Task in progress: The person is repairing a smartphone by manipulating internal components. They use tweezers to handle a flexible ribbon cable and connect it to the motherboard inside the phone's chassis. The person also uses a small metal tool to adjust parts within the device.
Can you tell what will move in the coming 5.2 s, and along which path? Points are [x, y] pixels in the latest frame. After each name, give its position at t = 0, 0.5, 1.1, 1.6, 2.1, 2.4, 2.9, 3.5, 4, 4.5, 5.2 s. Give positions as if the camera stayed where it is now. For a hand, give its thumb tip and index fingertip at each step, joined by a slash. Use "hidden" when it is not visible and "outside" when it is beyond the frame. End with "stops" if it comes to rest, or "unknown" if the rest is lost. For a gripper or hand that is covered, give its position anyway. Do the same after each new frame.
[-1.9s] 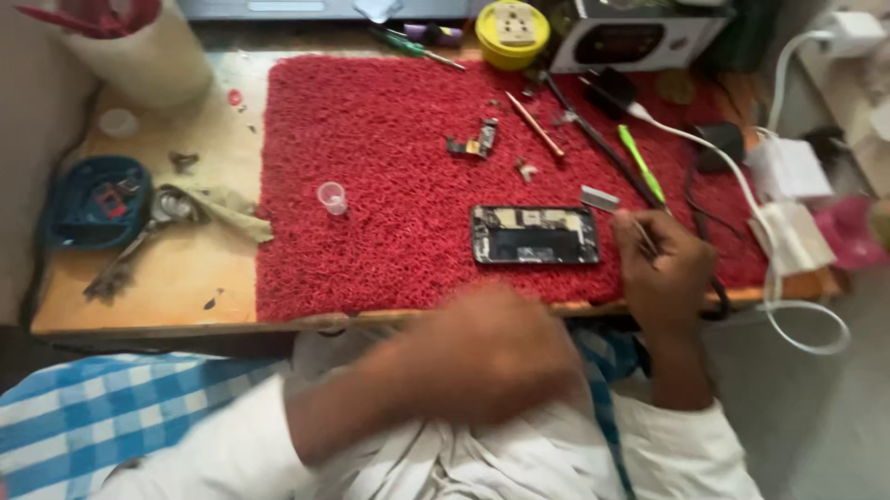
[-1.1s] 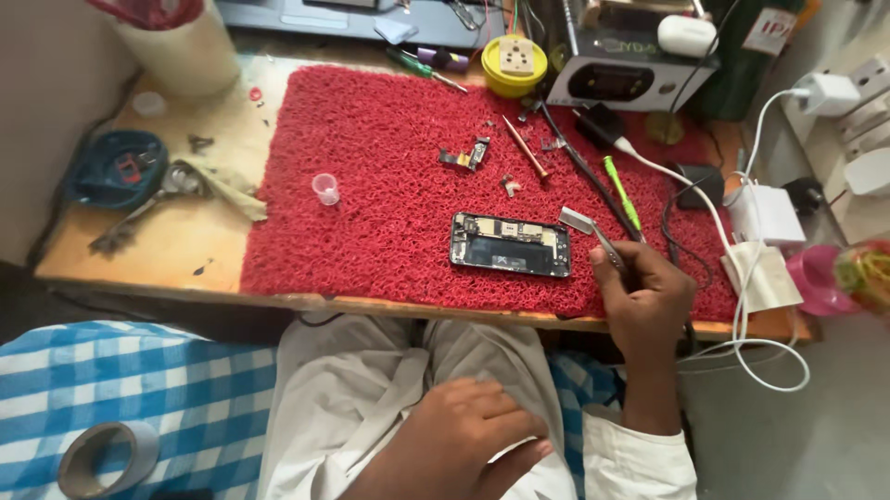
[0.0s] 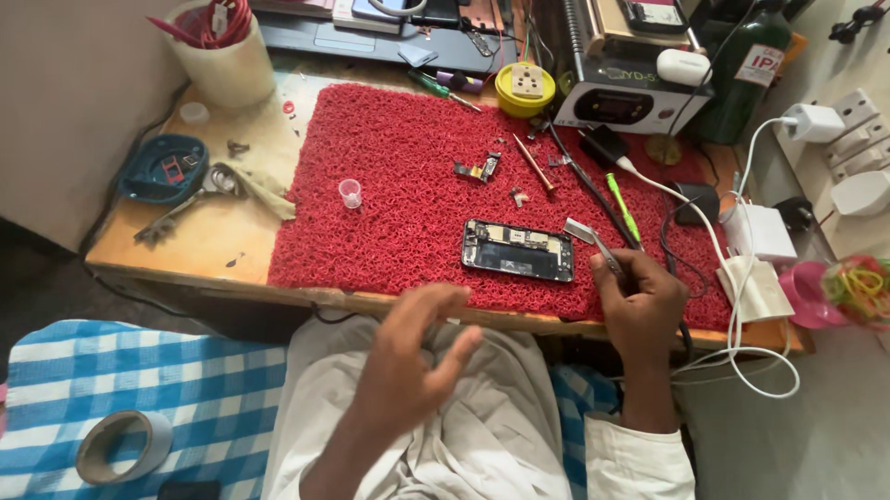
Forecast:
metal tweezers: [608, 256] [611, 257] [615, 261] [602, 259] [608, 262] [600, 256] [600, 265] [596, 268] [599, 273] [593, 271] [623, 352]
black and gold ribbon cable assembly: [481, 169] [497, 177] [517, 187] [457, 208] [460, 209] [455, 171] hidden hidden hidden [442, 208] [442, 208]
left hand: [476, 334]/[465, 294] [508, 175]/[488, 161] [520, 194]/[523, 177] [446, 202]/[457, 182] [453, 204]/[462, 180] [466, 181]/[461, 156] [464, 193]/[472, 179] [461, 186]/[466, 183] [470, 192]/[472, 184] [474, 203]/[466, 185] [508, 284]/[482, 259]
right hand: [596, 257]/[605, 260] [600, 258]/[607, 260] [605, 261]/[608, 263] [593, 260]/[601, 259] [597, 265]/[606, 264] [592, 261]/[603, 264] [594, 269]/[602, 269] [585, 267]/[594, 270] [589, 271]/[598, 267] [583, 272]/[593, 266] [610, 366]/[602, 332]

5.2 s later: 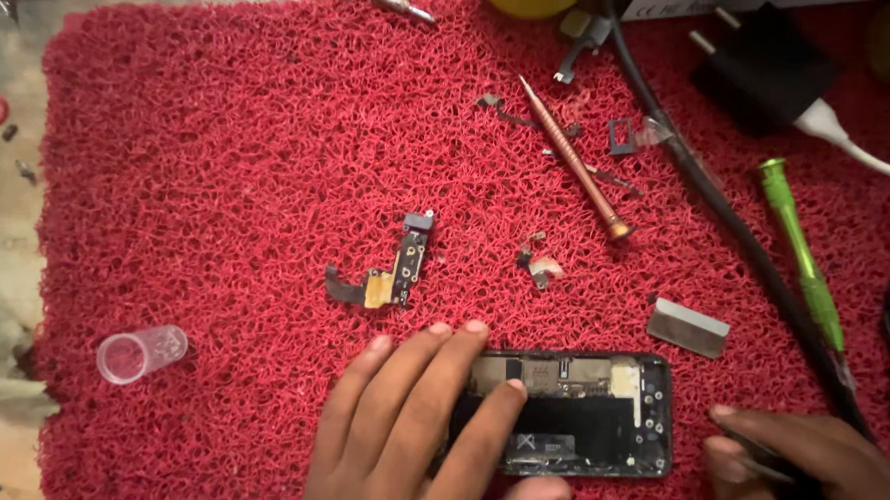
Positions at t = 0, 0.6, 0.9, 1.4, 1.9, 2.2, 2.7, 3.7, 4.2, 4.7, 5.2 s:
metal tweezers: [758, 451] [756, 447] [761, 459] [753, 242] [626, 154] [590, 197] [629, 172] [638, 178] [640, 171] [639, 176] [721, 132]
copper precision screwdriver: [574, 160] [574, 160] [574, 160] [574, 160] [574, 160] [544, 156] [543, 190] [521, 188] [504, 204] stops
thin antenna wire: [606, 176] [606, 176] [606, 176] [606, 176] [606, 176] [606, 176] [606, 176] hidden hidden hidden [671, 170]
left hand: [560, 487]/[503, 393] outside/[520, 415] outside/[527, 449] outside/[526, 442] outside/[495, 423] outside/[501, 418] outside/[502, 409] outside/[471, 399] outside/[412, 418] outside/[373, 415] outside/[357, 420]
right hand: [729, 463]/[720, 405] [730, 426]/[751, 425] [736, 451]/[754, 448] [734, 300]/[744, 256] [632, 184]/[596, 129] [582, 231]/[609, 190] [631, 209]/[616, 170] [632, 222]/[623, 181] [639, 201]/[630, 178] [649, 206]/[636, 186] [687, 205]/[669, 187]

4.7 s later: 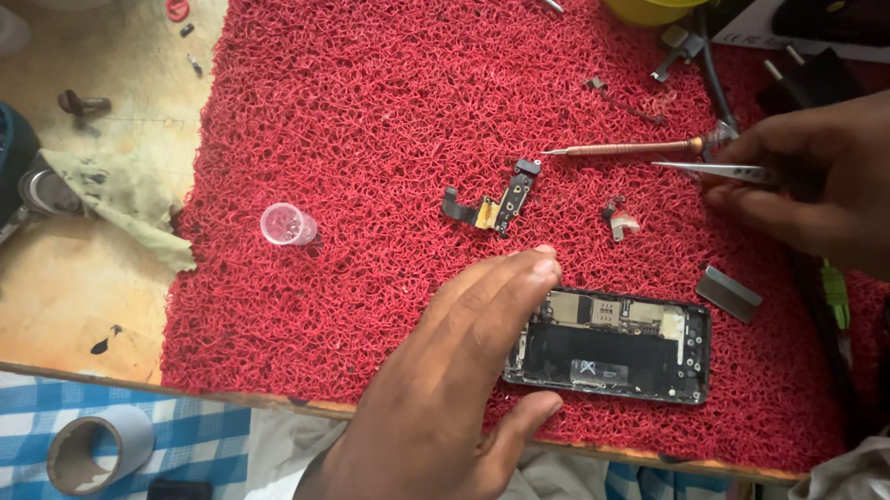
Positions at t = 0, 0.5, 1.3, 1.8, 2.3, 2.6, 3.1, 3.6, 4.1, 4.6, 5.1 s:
metal tweezers: [720, 171] [800, 148] [627, 318] [620, 321] [653, 269] [750, 343] [676, 340] [659, 355] [664, 368] [664, 371] [672, 372]
opened smartphone chassis: [608, 346] [608, 346] [608, 346] [608, 346] [596, 357] [600, 352] [606, 359] [600, 366] stops
thin antenna wire: hidden [743, 175] [560, 350] [546, 343] [592, 289] [654, 359] [605, 343] [592, 362] stops
left hand: [562, 414]/[546, 266] [559, 418]/[539, 263] [533, 380]/[501, 282] [513, 356]/[486, 260] [548, 399]/[531, 314] [550, 391]/[538, 314] [585, 417]/[548, 317] [602, 409]/[548, 314] [595, 404]/[543, 347] [592, 402]/[545, 344] [597, 399]/[549, 337]
right hand: [723, 198]/[713, 180] [751, 209]/[737, 190] [655, 338]/[617, 322] [651, 338]/[614, 323] [696, 306]/[663, 282] [743, 378]/[733, 359] [661, 366]/[660, 355] [660, 375]/[655, 358] [662, 384]/[657, 367] stops

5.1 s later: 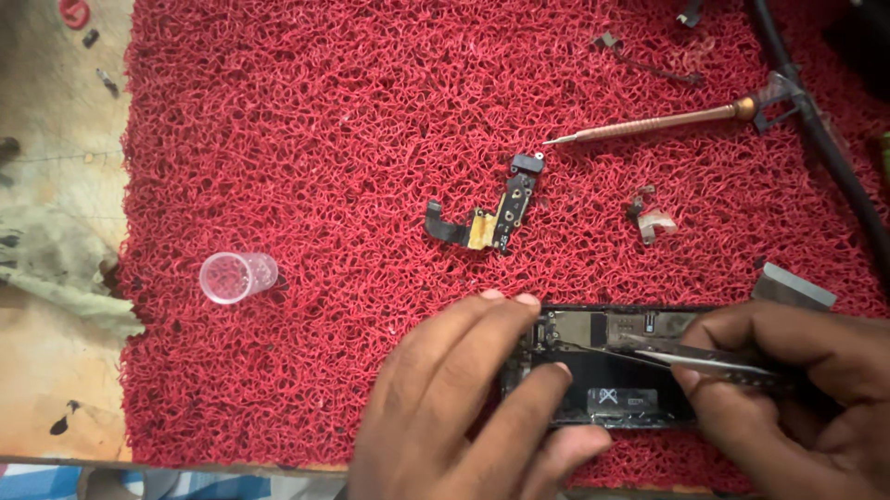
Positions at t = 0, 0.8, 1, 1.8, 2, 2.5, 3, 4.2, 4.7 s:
metal tweezers: [709, 364] [691, 401] [700, 405] [691, 370] [691, 371] [772, 391] [706, 406] hidden [745, 443]
opened smartphone chassis: [615, 367] [619, 366] [620, 362] [613, 364] [611, 366] [617, 362] [623, 359] outside outside
thin antenna wire: [612, 354] [600, 384] [600, 385] [591, 357] [590, 358] [613, 360] [605, 358] [554, 429] [685, 386]
left hand: [610, 446]/[548, 373] [607, 444]/[529, 408] [610, 443]/[530, 407] [615, 445]/[535, 366] [611, 441]/[538, 358] [607, 441]/[540, 352] [611, 448]/[537, 347] [524, 476]/[579, 433] outside/[518, 388]
right hand: [701, 383]/[693, 366] [701, 412]/[697, 393] [698, 407]/[695, 388] [691, 391]/[683, 374] [694, 390]/[684, 373] [725, 389]/[724, 356] [671, 399]/[669, 353] [567, 468]/[562, 407] [678, 453]/[674, 443]

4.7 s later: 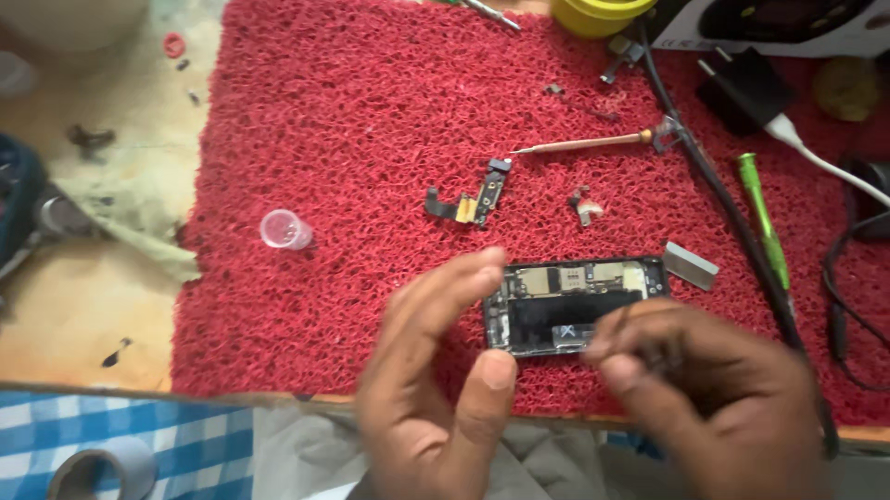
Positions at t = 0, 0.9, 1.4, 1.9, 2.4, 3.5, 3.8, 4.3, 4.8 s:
metal tweezers: [662, 357] [603, 296] [603, 280] [604, 348] [623, 376] hidden hidden hidden hidden
opened smartphone chassis: [574, 306] [549, 284] [556, 287] [557, 280] [563, 281] [569, 286] [566, 281] [562, 272] [559, 274]
thin antenna wire: [620, 322] [549, 294] [555, 291] [556, 295] [559, 301] [554, 353] [557, 354] [545, 350] [547, 350]
left hand: [514, 352]/[505, 279] [536, 346]/[509, 300] [534, 343]/[507, 289] [531, 336]/[508, 289] [533, 335]/[505, 293] [535, 340]/[504, 308] [534, 335]/[507, 304] [526, 321]/[493, 320] [512, 321]/[487, 314]
right hand: [618, 373]/[615, 365] [618, 325]/[608, 324] [616, 315]/[605, 297] [627, 355]/[609, 297] [616, 361]/[610, 318] [637, 431]/[600, 403] [652, 446]/[587, 416] [638, 433]/[593, 392] [635, 418]/[600, 386]

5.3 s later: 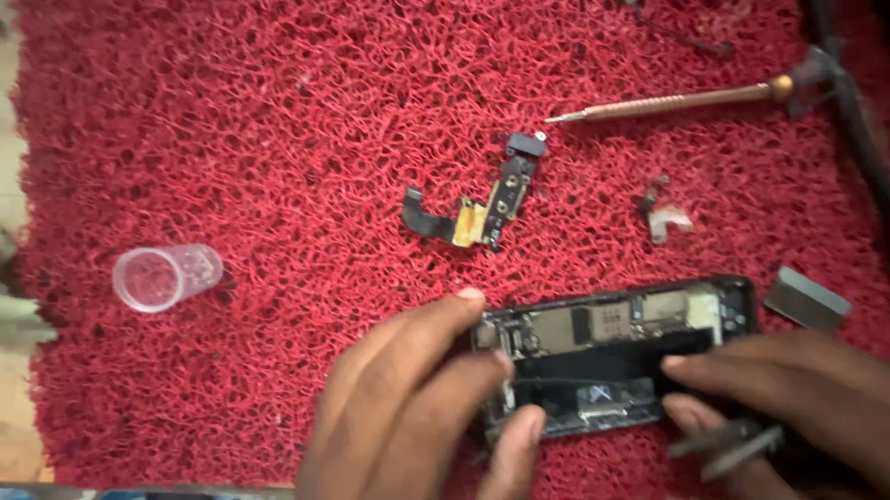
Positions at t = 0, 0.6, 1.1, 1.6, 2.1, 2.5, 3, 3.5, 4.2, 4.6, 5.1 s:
metal tweezers: [726, 446] [625, 407] [662, 387] [654, 381] [683, 442] [716, 435] [730, 429] [717, 380] [748, 357] [766, 355] [728, 362]
opened smartphone chassis: [615, 357] [577, 387] [590, 377] [600, 375] [598, 374] [601, 377] [588, 374] [582, 366] [580, 357] [583, 357] [593, 361]
thin antenna wire: [577, 381] [564, 390] [589, 364] [581, 374] [580, 376] [599, 369] [611, 370] [605, 371] [613, 361] [603, 354] [586, 357]
left hand: [534, 414]/[491, 367] [508, 434]/[463, 340] [522, 431]/[488, 397] [528, 425]/[506, 371] [517, 421]/[501, 367] [527, 426]/[497, 390] [528, 432]/[486, 394] [523, 419]/[485, 379] [523, 411]/[494, 369] [523, 408]/[494, 345] [527, 411]/[504, 352]
right hand: [691, 417]/[695, 375] [652, 424]/[640, 369] [674, 408]/[669, 393] [658, 403]/[663, 385] [642, 422]/[638, 370] [663, 393]/[670, 359] [671, 390]/[684, 362] [675, 388]/[686, 375] [681, 365]/[699, 354] [693, 366]/[704, 351] [656, 366]/[655, 346]

